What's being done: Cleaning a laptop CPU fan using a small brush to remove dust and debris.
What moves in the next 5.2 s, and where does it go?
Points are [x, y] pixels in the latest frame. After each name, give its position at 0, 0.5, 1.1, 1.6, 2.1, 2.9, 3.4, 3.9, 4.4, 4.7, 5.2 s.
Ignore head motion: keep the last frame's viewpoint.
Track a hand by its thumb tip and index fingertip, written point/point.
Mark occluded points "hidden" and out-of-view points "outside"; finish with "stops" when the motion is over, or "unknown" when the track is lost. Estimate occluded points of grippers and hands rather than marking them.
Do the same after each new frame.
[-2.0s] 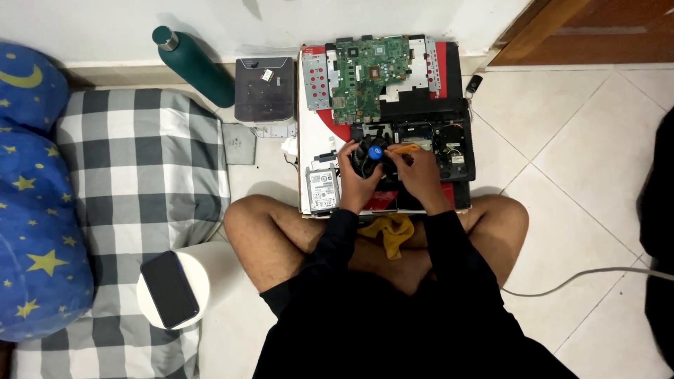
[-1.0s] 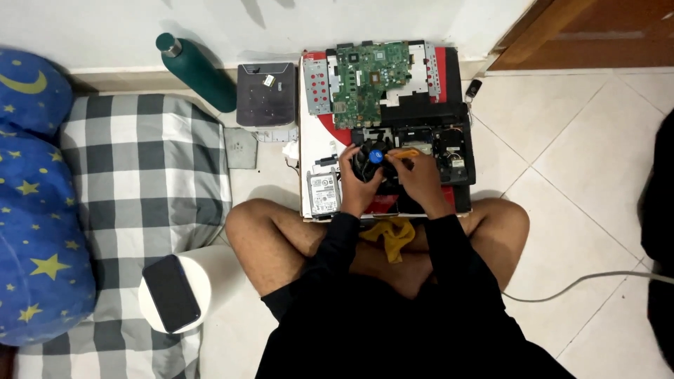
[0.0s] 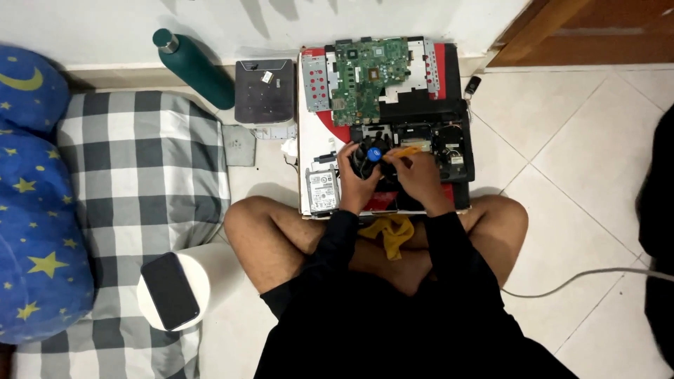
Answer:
small orange-handled brush: [401, 153] [408, 154] [413, 152] [406, 154] [407, 154] [406, 157] [402, 155] [421, 150] [408, 153] stops
right hand: [389, 155]/[387, 155] [394, 158]/[389, 157] [402, 150]/[397, 149] [396, 158]/[391, 155] [393, 153]/[391, 150] [394, 158]/[389, 155] [391, 156]/[391, 155] [407, 157]/[402, 155] [393, 151]/[390, 150] stops

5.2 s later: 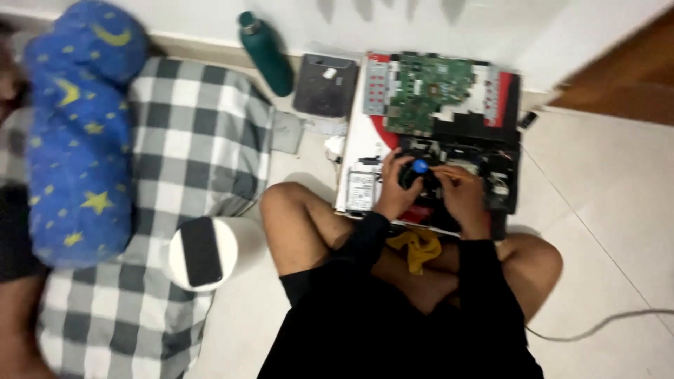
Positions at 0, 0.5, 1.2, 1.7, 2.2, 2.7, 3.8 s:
small orange-handled brush: [449, 174] [460, 169] [462, 172] [463, 168] [457, 172] [454, 174] [473, 164]
right hand: [435, 170]/[432, 168] [448, 168]/[444, 168] [445, 168]/[443, 167] [448, 166]/[446, 165] [440, 172]/[440, 170] [438, 170]/[436, 168] [458, 163]/[450, 162]

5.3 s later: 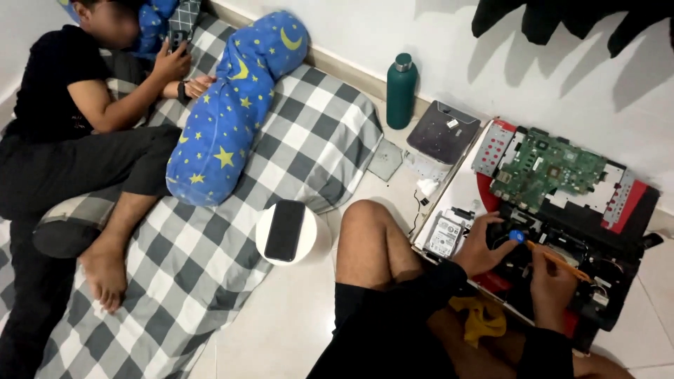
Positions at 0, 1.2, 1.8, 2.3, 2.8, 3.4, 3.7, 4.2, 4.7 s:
small orange-handled brush: [558, 261] [561, 256] [562, 257] [563, 261] [555, 259] [554, 261] [563, 253] [554, 249] [550, 248]

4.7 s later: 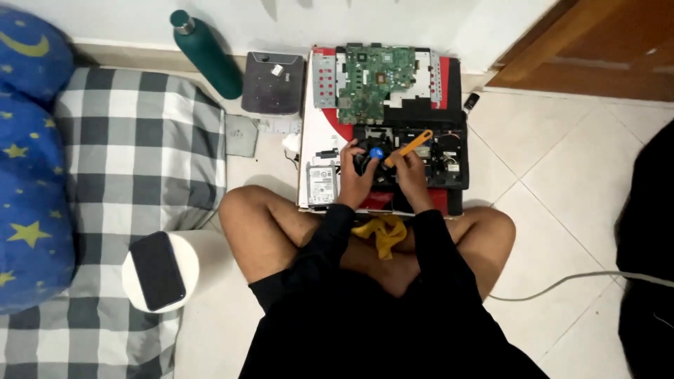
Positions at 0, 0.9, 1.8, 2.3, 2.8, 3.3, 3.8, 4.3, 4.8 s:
small orange-handled brush: [409, 147] [429, 150] [419, 164] [422, 168] [422, 166] [417, 166] [418, 168] [413, 167] [420, 168]
right hand: [392, 151]/[390, 154] [415, 144]/[407, 153] [405, 159]/[399, 160] [408, 161]/[399, 167] [409, 160]/[400, 166] [403, 156]/[395, 163] [404, 159]/[396, 166] [397, 156]/[394, 159] [407, 160]/[398, 167]

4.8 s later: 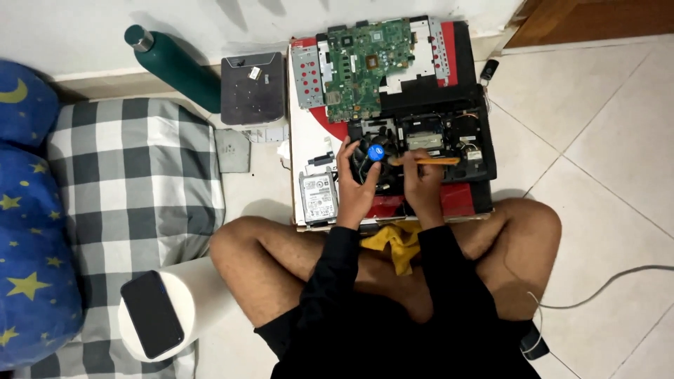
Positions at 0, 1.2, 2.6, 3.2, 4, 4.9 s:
small orange-handled brush: [425, 161] [426, 156] [419, 155] [437, 154] [418, 161] [415, 159]
right hand: [409, 153]/[399, 163] [405, 150]/[403, 154] [398, 154]/[400, 155] [419, 150]/[416, 153] [398, 157]/[395, 156] [398, 155]/[395, 155]

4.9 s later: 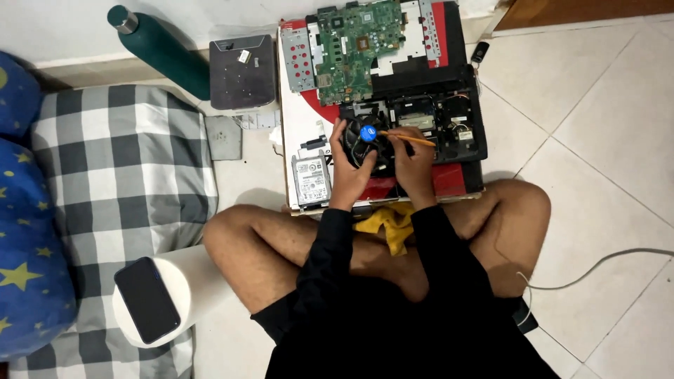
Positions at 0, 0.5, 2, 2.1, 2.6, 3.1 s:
small orange-handled brush: [408, 138] [425, 134] [426, 137] [421, 135] [412, 137] [426, 125]
left hand: [376, 154]/[346, 122] [367, 148]/[351, 127] [364, 150]/[349, 129] [365, 150]/[349, 129] [363, 149]/[349, 127] [362, 143]/[344, 125]
right hand: [391, 135]/[388, 134] [406, 132]/[401, 134] [408, 134]/[403, 138] [402, 133]/[398, 137] [393, 134]/[389, 135] [406, 125]/[406, 128]

